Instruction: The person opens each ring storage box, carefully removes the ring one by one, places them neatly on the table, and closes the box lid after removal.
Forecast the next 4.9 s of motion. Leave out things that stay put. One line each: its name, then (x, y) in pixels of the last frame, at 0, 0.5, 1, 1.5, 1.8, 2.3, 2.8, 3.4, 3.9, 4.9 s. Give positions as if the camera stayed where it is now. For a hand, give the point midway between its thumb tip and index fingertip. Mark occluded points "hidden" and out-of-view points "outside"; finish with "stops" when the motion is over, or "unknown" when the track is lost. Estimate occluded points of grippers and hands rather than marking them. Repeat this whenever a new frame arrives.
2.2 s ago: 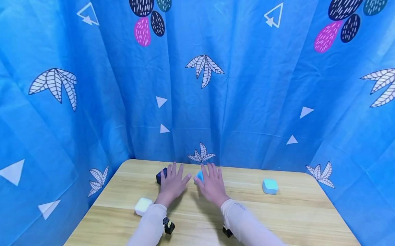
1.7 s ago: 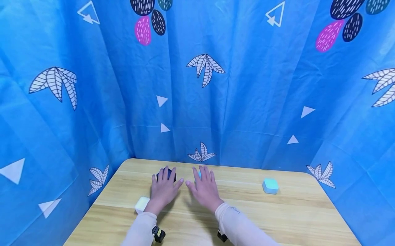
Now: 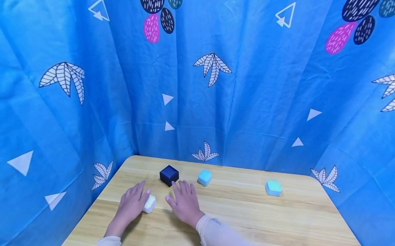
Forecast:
white ring box: (150, 204) (150, 204) (150, 204) (150, 204) (147, 202) (148, 202) (149, 202) (154, 202) (158, 204) (164, 204)
left hand: (143, 186) (138, 192) (141, 200) (141, 202) (141, 202) (143, 202) (146, 202) (149, 203) (154, 204) (160, 205)
right hand: (167, 190) (158, 196) (153, 202) (151, 202) (149, 204) (148, 207) (149, 205) (154, 205) (158, 207) (164, 208)

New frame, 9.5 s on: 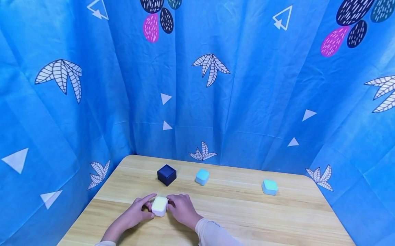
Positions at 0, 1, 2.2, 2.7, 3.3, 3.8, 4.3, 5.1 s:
right hand: (163, 203) (156, 206) (156, 206) (157, 203) (159, 197) (161, 194) (164, 195) (160, 204)

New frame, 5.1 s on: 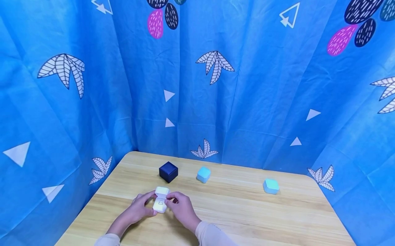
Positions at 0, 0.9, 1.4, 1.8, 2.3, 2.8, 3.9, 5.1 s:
small silver ring: (160, 203) (160, 203) (161, 203) (161, 203) (161, 202) (161, 202) (160, 208) (154, 223)
right hand: (162, 201) (157, 205) (158, 205) (158, 205) (159, 204) (158, 203) (157, 210) (151, 225)

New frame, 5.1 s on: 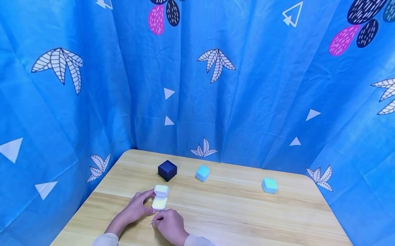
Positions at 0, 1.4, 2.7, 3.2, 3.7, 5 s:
right hand: (150, 225) (151, 216) (161, 189) (163, 189) (163, 189) (159, 197)

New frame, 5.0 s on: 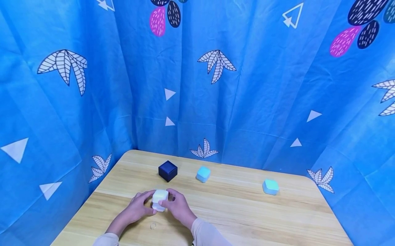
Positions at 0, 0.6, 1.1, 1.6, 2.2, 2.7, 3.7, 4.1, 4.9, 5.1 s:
left hand: (153, 202) (154, 203) (154, 202) (154, 202) (146, 190) (151, 175) (158, 167) (160, 168) (163, 172) (164, 175)
right hand: (159, 197) (158, 203) (158, 202) (159, 200) (172, 181) (173, 175) (170, 173) (169, 173) (172, 176) (173, 179)

